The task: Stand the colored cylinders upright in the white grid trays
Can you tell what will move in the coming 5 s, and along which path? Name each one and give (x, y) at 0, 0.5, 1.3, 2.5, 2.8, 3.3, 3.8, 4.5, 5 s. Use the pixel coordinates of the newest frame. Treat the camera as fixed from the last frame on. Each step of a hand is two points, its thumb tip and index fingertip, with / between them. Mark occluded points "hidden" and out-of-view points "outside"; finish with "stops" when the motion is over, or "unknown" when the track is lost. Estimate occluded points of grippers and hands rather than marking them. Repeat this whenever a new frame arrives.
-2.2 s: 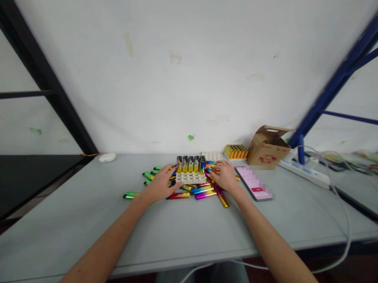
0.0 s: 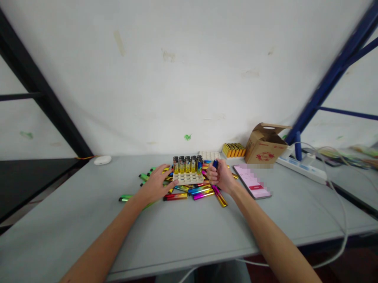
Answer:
blue and gold lighter: (215, 166) (212, 164) (200, 167) stops
blue and gold lighter: (199, 189) (199, 189) (199, 189) (199, 189) (199, 189) (199, 189) (199, 189) (203, 183) (215, 169)
left hand: (177, 181)/(174, 172) (174, 177)/(175, 171) (173, 175)/(173, 165) (178, 183)/(174, 169) (177, 183)/(174, 169) (178, 182)/(174, 168) (175, 181)/(172, 168) (170, 174)/(171, 168) (172, 176)/(171, 169)
right hand: (213, 158)/(216, 170) (215, 160)/(208, 161) (202, 167)/(202, 162) (199, 167)/(198, 163) (198, 168)/(197, 163) (198, 170)/(195, 160) (210, 169)/(209, 174) (204, 184)/(203, 187) (214, 170)/(216, 174)

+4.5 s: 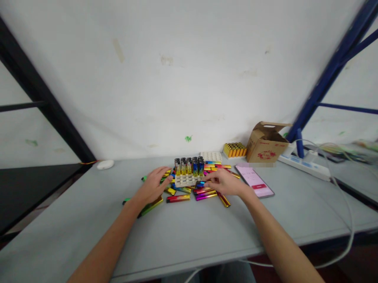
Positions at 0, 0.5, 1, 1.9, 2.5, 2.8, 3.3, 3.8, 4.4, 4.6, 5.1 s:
blue and gold lighter: (204, 184) (216, 170) (219, 161) (222, 160) (215, 163) (202, 171) (198, 180) (163, 167) (155, 169) (158, 172) (160, 175)
left hand: (171, 176)/(172, 170) (173, 178)/(172, 171) (171, 176)/(171, 170) (167, 172)/(170, 169) (168, 172)/(171, 171) (194, 187)/(195, 182) (198, 187)/(197, 180) (169, 170)/(169, 167) (154, 162)/(160, 168) (154, 160)/(159, 174) (161, 165)/(162, 180)
right hand: (206, 185)/(205, 188) (215, 170)/(217, 174) (218, 157)/(217, 159) (223, 152)/(217, 152) (216, 156)/(211, 156) (203, 171)/(202, 169) (190, 188)/(199, 178) (220, 158)/(216, 163) (219, 159)/(215, 166) (219, 159)/(215, 166) (216, 161)/(212, 167)

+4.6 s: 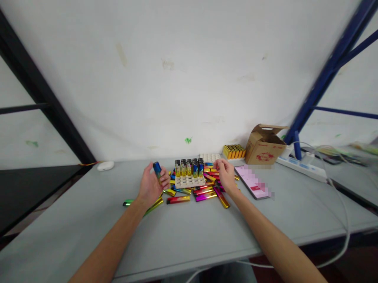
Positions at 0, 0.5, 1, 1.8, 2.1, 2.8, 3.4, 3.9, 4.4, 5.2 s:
blue and gold lighter: (158, 173) (161, 176) (163, 178) (170, 175) (170, 170) (184, 167) (187, 171) (187, 169) stops
left hand: (155, 161)/(160, 175) (161, 166)/(162, 181) (164, 168)/(164, 183) (170, 169)/(173, 173) (173, 169)/(173, 166) (192, 169)/(187, 164) (190, 173)/(188, 169) (189, 171)/(187, 161) (186, 183)/(173, 157) (185, 188)/(180, 169)
right hand: (218, 161)/(214, 167) (215, 162)/(211, 169) (213, 164)/(209, 170) (214, 163)/(210, 169) (212, 164)/(209, 168) (207, 169)/(205, 166) (205, 171)/(202, 164) (204, 172)/(202, 163) (211, 170)/(208, 165) (206, 176)/(206, 175)

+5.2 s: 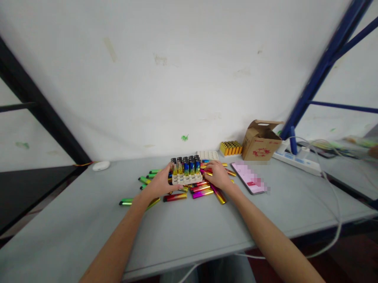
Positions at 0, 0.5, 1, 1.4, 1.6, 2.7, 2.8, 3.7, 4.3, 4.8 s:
magenta and gold lighter: (207, 170) (208, 162) (217, 158) (218, 159) (217, 160) (211, 171) (207, 172) (166, 166) (165, 172) (150, 166)
left hand: (182, 186)/(177, 168) (181, 186)/(174, 162) (180, 185)/(173, 161) (181, 182)/(169, 158) (181, 181)/(168, 156) (195, 182)/(194, 183) (197, 183)/(196, 180) (172, 165)/(174, 168) (162, 165)/(170, 170) (148, 161)/(155, 162)
right hand: (203, 174)/(203, 172) (209, 164)/(208, 160) (212, 159)/(215, 157) (217, 156)/(213, 156) (218, 154)/(213, 158) (210, 163)/(206, 165) (208, 167)/(204, 168) (212, 160)/(209, 162) (210, 165)/(208, 165) (212, 164)/(210, 163)

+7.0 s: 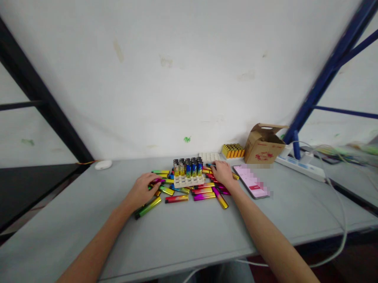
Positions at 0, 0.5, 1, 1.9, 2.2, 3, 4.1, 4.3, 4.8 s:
blue and gold lighter: (212, 165) (218, 157) (215, 162) (213, 164) (212, 163) (184, 174) (184, 170) stops
left hand: (161, 182)/(163, 180) (161, 182)/(162, 180) (161, 183)/(162, 180) (162, 182)/(163, 182) (161, 183)/(162, 182) (165, 183)/(164, 177) (170, 188)/(170, 178) stops
right hand: (213, 165)/(213, 165) (221, 148)/(214, 158) (216, 154)/(216, 165) (211, 158)/(212, 166) (215, 156)/(209, 160) (184, 175)/(184, 171) (195, 179)/(202, 150) (197, 187)/(198, 159) (195, 186)/(195, 167)

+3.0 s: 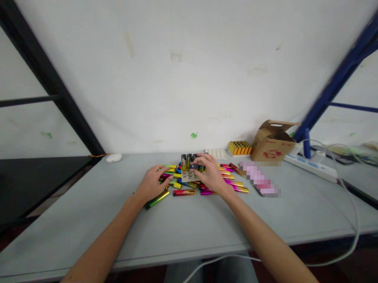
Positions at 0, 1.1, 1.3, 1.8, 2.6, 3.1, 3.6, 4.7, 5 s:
white grid tray: (190, 176) (196, 175) (195, 175) (197, 173) (202, 171) (200, 175) stops
blue and gold lighter: hidden hidden hidden hidden hidden hidden (178, 175) (170, 165) (172, 170)
left hand: (172, 177)/(171, 171) (177, 181)/(177, 172) (178, 182)/(177, 173) (178, 182)/(178, 174) (178, 175)/(181, 173) (176, 175)/(180, 172) (176, 177)/(180, 174) (176, 164)/(174, 161) (174, 159)/(174, 159)
right hand: (192, 169)/(192, 165) (202, 174)/(209, 146) (204, 181)/(205, 154) (202, 180)/(201, 162) (207, 177)/(206, 161) (206, 182)/(204, 161) (206, 183)/(205, 162) (207, 182)/(208, 161) (207, 180)/(209, 160)

